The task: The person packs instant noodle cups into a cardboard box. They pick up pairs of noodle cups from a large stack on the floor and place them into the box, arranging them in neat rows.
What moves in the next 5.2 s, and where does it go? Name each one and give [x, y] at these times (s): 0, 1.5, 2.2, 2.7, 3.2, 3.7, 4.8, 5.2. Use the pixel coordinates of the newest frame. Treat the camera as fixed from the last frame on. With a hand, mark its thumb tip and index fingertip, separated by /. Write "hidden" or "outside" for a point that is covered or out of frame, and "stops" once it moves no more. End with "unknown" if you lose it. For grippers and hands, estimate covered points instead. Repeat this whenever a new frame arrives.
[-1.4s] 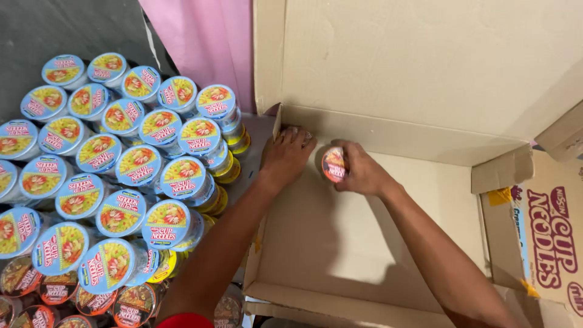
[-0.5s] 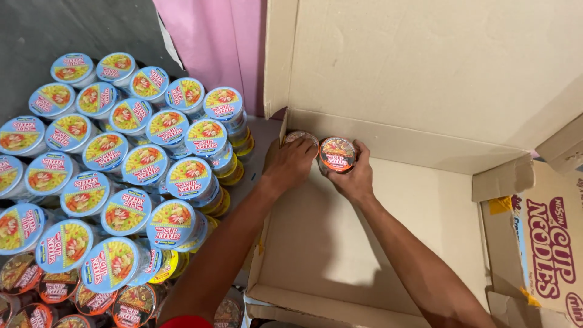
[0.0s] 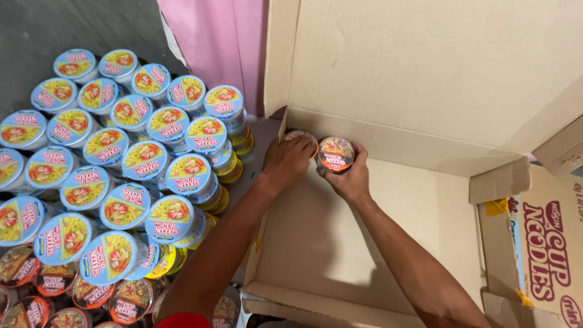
orange-and-black lidded noodle cup: hidden hidden outside outside outside [241, 327] [412, 189] [391, 184]
orange-and-black lidded noodle cup: hidden outside outside outside outside outside [386, 248] [385, 242]
left hand: [308, 160]/[313, 147] outside outside outside outside outside [386, 270]/[379, 222] [384, 274]/[378, 216]
right hand: [320, 170]/[353, 146] outside outside outside outside outside/[236, 281] [404, 212]/[417, 167] [386, 207]/[399, 166]

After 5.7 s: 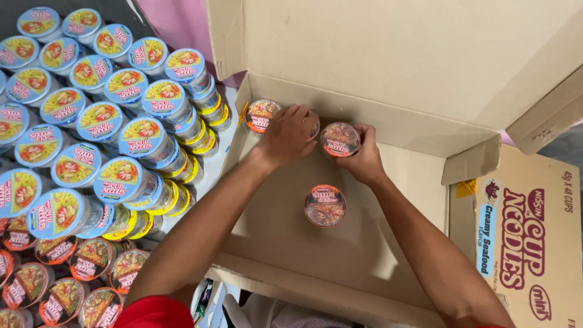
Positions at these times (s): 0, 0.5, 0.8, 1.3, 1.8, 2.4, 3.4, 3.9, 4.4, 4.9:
orange-and-black lidded noodle cup: [324, 205] [324, 205] [324, 205] [324, 205] [324, 205] [327, 204] [384, 169] [388, 145] [381, 143] [378, 143]
left hand: [314, 145]/[313, 122] [321, 151]/[315, 117] [320, 152]/[316, 118] [319, 154]/[318, 118] [245, 111]/[247, 102] [299, 224]/[319, 188] [390, 182]/[391, 157] [348, 136]/[355, 126] [352, 153]/[356, 132] [352, 155]/[357, 134]
right hand: [334, 158]/[355, 127] [326, 154]/[357, 128] [328, 153]/[357, 132] [327, 152]/[356, 131] [349, 173]/[371, 139] [343, 244]/[326, 184] [391, 191]/[407, 153] [379, 163]/[407, 132] [369, 157]/[400, 136] [367, 155]/[397, 135]

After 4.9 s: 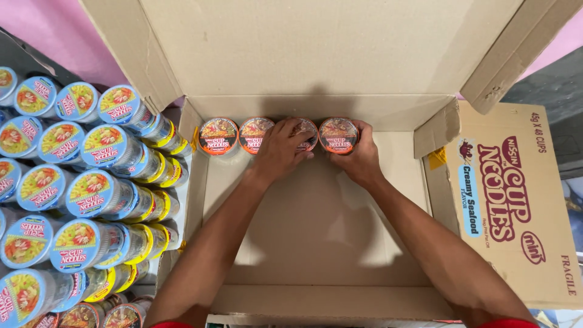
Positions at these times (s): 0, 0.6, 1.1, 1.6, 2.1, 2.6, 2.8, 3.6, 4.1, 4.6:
orange-and-black lidded noodle cup: [123, 319] [123, 319] [123, 319] [123, 319] [123, 319] [112, 324] [113, 326] [175, 309] [313, 233] [329, 220]
orange-and-black lidded noodle cup: hidden hidden outside outside outside outside outside outside [282, 237] [298, 226]
left hand: [312, 157]/[312, 133] [313, 156]/[306, 129] [210, 181]/[204, 180] outside outside outside outside outside [284, 269]/[282, 222] [302, 258]/[300, 211]
right hand: [329, 151]/[353, 123] [335, 157]/[371, 114] [232, 195]/[217, 179] outside outside outside/[77, 324] outside/[81, 323] outside/[123, 311] [316, 273]/[310, 211] [330, 253]/[324, 197]

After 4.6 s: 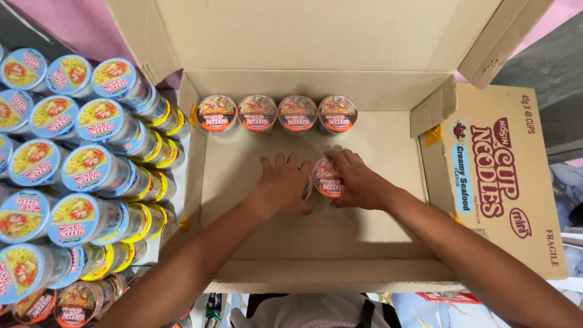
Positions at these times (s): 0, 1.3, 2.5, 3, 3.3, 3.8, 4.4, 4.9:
orange-and-black lidded noodle cup: [330, 177] [398, 131] [379, 111] [376, 111] [380, 108] stops
orange-and-black lidded noodle cup: [300, 183] [295, 189] [295, 189] [295, 189] [295, 189] [292, 186] [292, 187] [359, 162]
left hand: [305, 211]/[303, 167] [390, 159]/[397, 109] [355, 123]/[358, 98] [355, 125]/[357, 100] [356, 125]/[356, 98] [277, 196]/[284, 155] [269, 200]/[274, 176] [343, 186]/[343, 151]
right hand: [332, 205]/[326, 152] [394, 157]/[412, 109] [371, 129]/[396, 93] [368, 130]/[393, 93] [368, 138]/[408, 90] [325, 216]/[305, 157] [300, 210]/[293, 166] [367, 186]/[362, 141]

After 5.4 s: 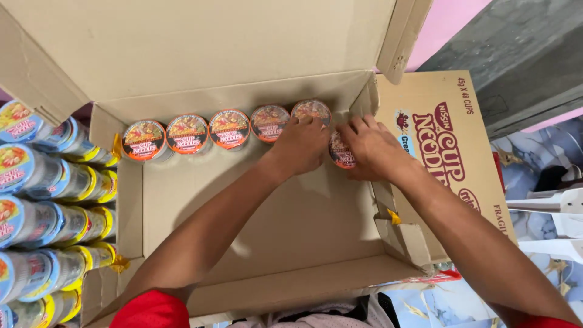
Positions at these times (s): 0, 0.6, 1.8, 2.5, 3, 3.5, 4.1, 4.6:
orange-and-black lidded noodle cup: [346, 148] [348, 125] [347, 116] stops
left hand: [316, 154]/[323, 134] [320, 132]/[321, 121] [318, 132]/[329, 118] [320, 133]/[329, 124] [317, 135]/[330, 124] [317, 137]/[328, 127] [313, 141]/[319, 116] [311, 140]/[315, 130]
right hand: [352, 174]/[339, 125] [359, 148]/[341, 104] [349, 121]/[345, 98] [341, 133]/[343, 104] [340, 131]/[341, 108] [341, 137]/[340, 110] [345, 145]/[344, 102] [349, 140]/[347, 120]

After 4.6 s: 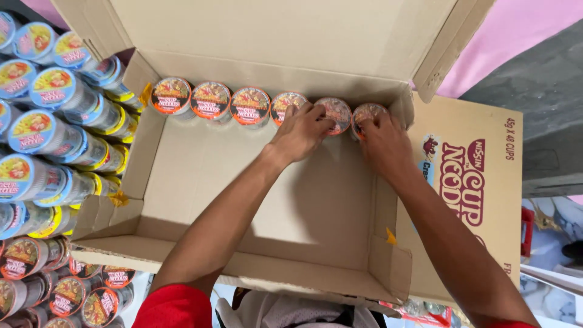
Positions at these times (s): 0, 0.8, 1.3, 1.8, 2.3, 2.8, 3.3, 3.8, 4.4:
left hand: [325, 136]/[331, 128] [327, 143]/[333, 128] [308, 134]/[309, 132] [155, 197]/[148, 198] outside outside outside outside outside
right hand: [363, 146]/[366, 126] [359, 151]/[365, 126] [340, 160]/[347, 124] [164, 218]/[143, 182] [4, 300]/[6, 290] outside outside outside outside

